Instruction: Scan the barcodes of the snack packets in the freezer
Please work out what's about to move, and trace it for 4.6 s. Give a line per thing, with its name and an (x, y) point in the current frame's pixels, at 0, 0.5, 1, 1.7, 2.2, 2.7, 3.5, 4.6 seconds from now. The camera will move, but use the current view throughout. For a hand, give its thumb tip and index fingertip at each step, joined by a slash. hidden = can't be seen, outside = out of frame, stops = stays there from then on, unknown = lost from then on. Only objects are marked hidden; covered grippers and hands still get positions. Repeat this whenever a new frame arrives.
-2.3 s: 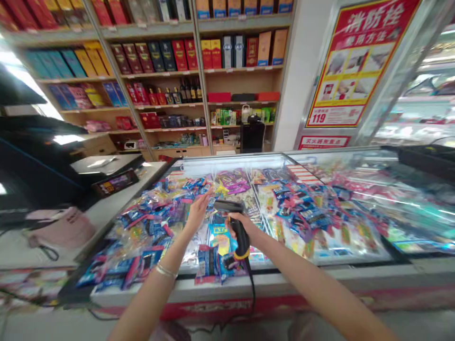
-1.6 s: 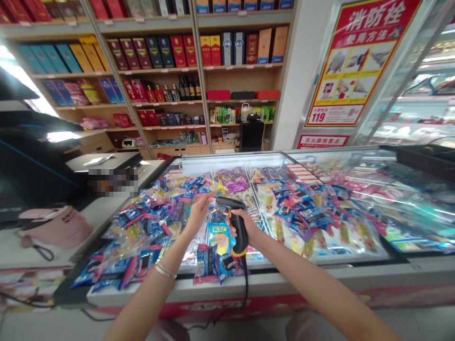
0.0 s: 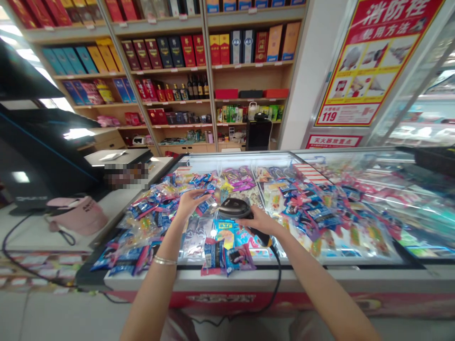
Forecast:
black and yellow barcode scanner: (245, 217) (246, 215) (324, 201) (400, 238) (401, 243) (287, 205) (235, 212) (235, 214)
blue and pink snack packet: (201, 197) (205, 195) (221, 187) (302, 199) hidden hidden hidden hidden
left hand: (210, 196)/(207, 191) (213, 194)/(211, 190) (232, 189)/(229, 181) (313, 211)/(301, 196) (311, 208)/(295, 190) (206, 181)/(193, 168) (190, 186)/(192, 185) (200, 185)/(197, 187)
right hand: (235, 222)/(243, 227) (237, 219)/(241, 226) (315, 187)/(305, 188) (401, 228)/(386, 225) (398, 230)/(381, 228) (285, 194)/(274, 196) (230, 201)/(223, 206) (227, 204)/(224, 209)

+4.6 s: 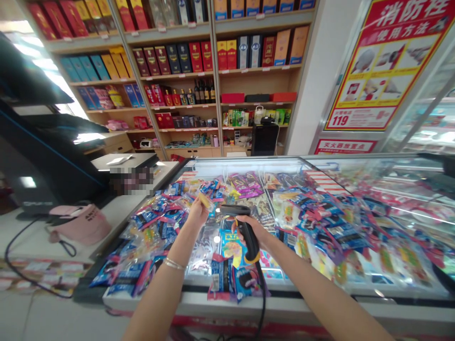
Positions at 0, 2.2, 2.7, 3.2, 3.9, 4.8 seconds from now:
black and yellow barcode scanner: (245, 228) (243, 237) (243, 232) (243, 233) (246, 225) (246, 224)
clear packet with yellow snack: (204, 201) hidden (213, 201) (203, 202) (220, 201) (222, 204)
right hand: (237, 216)/(232, 222) (233, 225)/(234, 238) (234, 221)/(229, 228) (235, 221)/(228, 227) (240, 214)/(236, 220) (241, 214)/(229, 215)

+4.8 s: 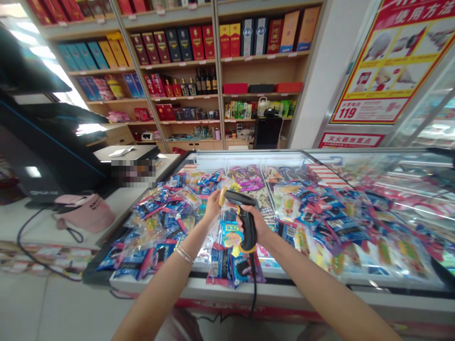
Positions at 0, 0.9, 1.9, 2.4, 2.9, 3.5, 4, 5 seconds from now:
black and yellow barcode scanner: (246, 216) (246, 220) (245, 225) (246, 218) stops
clear packet with yellow snack: (223, 196) (206, 187) (214, 191) (223, 195) (225, 192) (228, 189) (213, 186) (216, 188)
left hand: (226, 193)/(226, 192) (212, 187)/(215, 188) (219, 192)/(218, 191) (226, 190)/(225, 192) unknown
right hand: (241, 206)/(229, 207) (240, 209)/(233, 218) (238, 213)/(237, 222) (240, 207)/(233, 212) (240, 207)/(231, 207) (244, 203)/(235, 203) (239, 212)/(243, 219) (237, 216)/(240, 223)

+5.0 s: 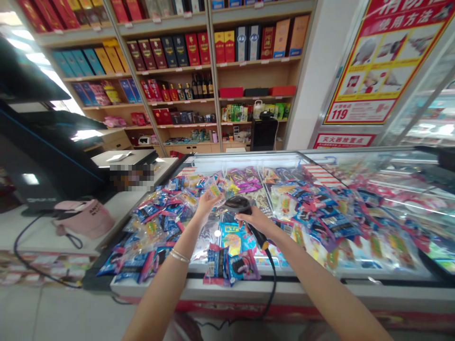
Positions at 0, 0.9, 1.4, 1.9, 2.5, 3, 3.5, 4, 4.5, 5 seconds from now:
black and yellow barcode scanner: (246, 215) (242, 216) (242, 216) (268, 224) (360, 249) (351, 244) (256, 228) (234, 228) (237, 223) (237, 221)
clear packet with yellow snack: (215, 190) (214, 191) (215, 191) (248, 199) (292, 208) hidden hidden hidden hidden hidden
clear packet with pale snack: hidden hidden hidden hidden hidden hidden hidden (184, 197) (203, 198) (207, 201)
right hand: (236, 217)/(239, 223) (230, 219)/(237, 229) (231, 218)/(236, 227) (258, 218)/(254, 218) (352, 236)/(336, 237) (341, 230)/(327, 228) (247, 219)/(240, 219) (227, 218)/(219, 223) (231, 214)/(223, 214) (233, 212)/(228, 214)

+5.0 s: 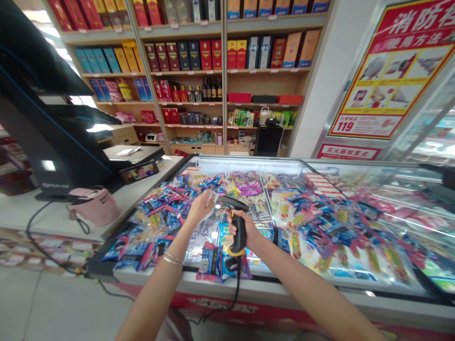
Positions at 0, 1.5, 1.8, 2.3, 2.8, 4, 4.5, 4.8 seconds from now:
black and yellow barcode scanner: (237, 221) (358, 248) (362, 247) (359, 249) (276, 219) (235, 223) (234, 225) (232, 226)
clear packet with pale snack: (209, 200) (287, 216) (289, 218) hidden hidden hidden hidden hidden
blue and pink snack packet: hidden hidden hidden hidden hidden (184, 197) (188, 200) (193, 205)
left hand: (213, 202)/(214, 195) (290, 223)/(286, 209) (298, 228)/(290, 213) (298, 226)/(290, 211) (210, 201)/(206, 189) (191, 208)/(189, 197) (186, 192)/(191, 192) (195, 201)/(197, 197)
right hand: (234, 211)/(228, 213) (356, 240)/(347, 236) (360, 241)/(347, 234) (353, 238)/(343, 233) (273, 213)/(268, 214) (231, 213)/(222, 216) (230, 216)/(219, 218) (229, 216)/(218, 218)

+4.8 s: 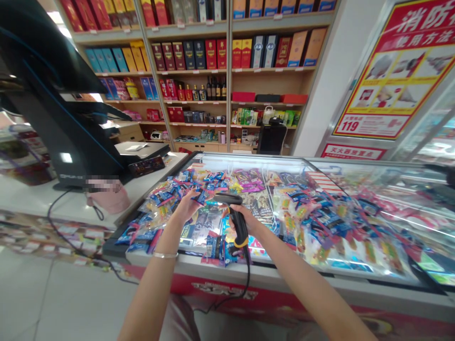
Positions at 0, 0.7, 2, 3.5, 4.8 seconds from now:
black and yellow barcode scanner: (235, 216) (235, 216) (235, 217) (396, 253) (251, 206)
blue and pink snack packet: (198, 197) (201, 197) (202, 199) (300, 205) hidden
left hand: (200, 192)/(202, 189) (203, 191)/(202, 191) (202, 191)/(202, 190) (307, 214)/(299, 200) (185, 195)/(181, 190)
right hand: (232, 206)/(222, 208) (229, 210)/(222, 212) (229, 210)/(222, 212) (401, 244)/(372, 232) (249, 196)/(241, 204)

